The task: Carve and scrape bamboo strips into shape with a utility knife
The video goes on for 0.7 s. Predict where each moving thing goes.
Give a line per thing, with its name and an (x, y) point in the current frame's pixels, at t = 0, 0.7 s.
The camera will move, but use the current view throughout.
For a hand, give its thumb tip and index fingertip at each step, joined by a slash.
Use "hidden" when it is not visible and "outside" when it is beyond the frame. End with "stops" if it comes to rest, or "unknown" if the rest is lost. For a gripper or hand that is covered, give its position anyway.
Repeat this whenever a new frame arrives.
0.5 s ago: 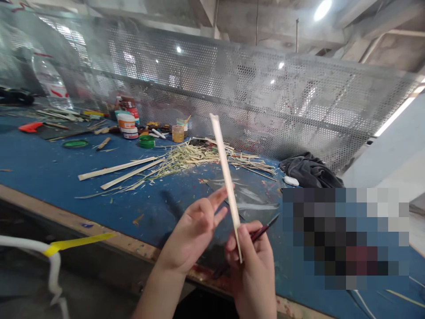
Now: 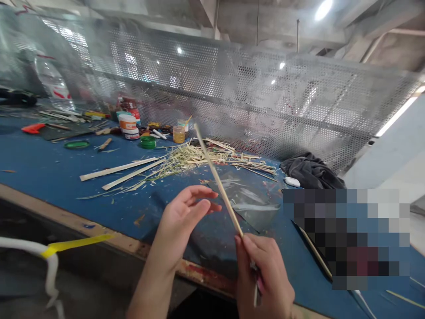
pale bamboo strip with green tip: (226, 203) (217, 219)
pink and black utility knife: (258, 281) (234, 313)
right hand: (242, 243)/(240, 241) (229, 259)/(220, 254)

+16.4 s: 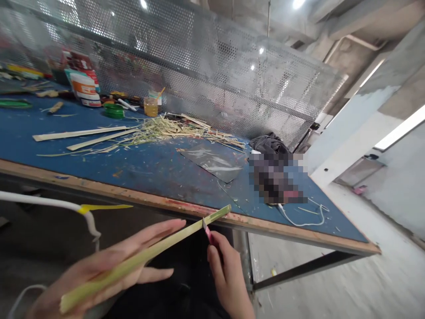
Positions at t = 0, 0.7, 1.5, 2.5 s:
pale bamboo strip with green tip: (147, 255) (208, 233) (205, 246) (218, 243)
pink and black utility knife: (209, 235) (236, 206) (238, 197) (255, 192)
left hand: (123, 250)/(167, 229) (208, 237)/(201, 255) (209, 243)/(208, 264) (223, 240)/(220, 260)
right hand: (212, 248)/(206, 235) (240, 209)/(243, 218) (241, 200)/(247, 207) (257, 192)/(263, 209)

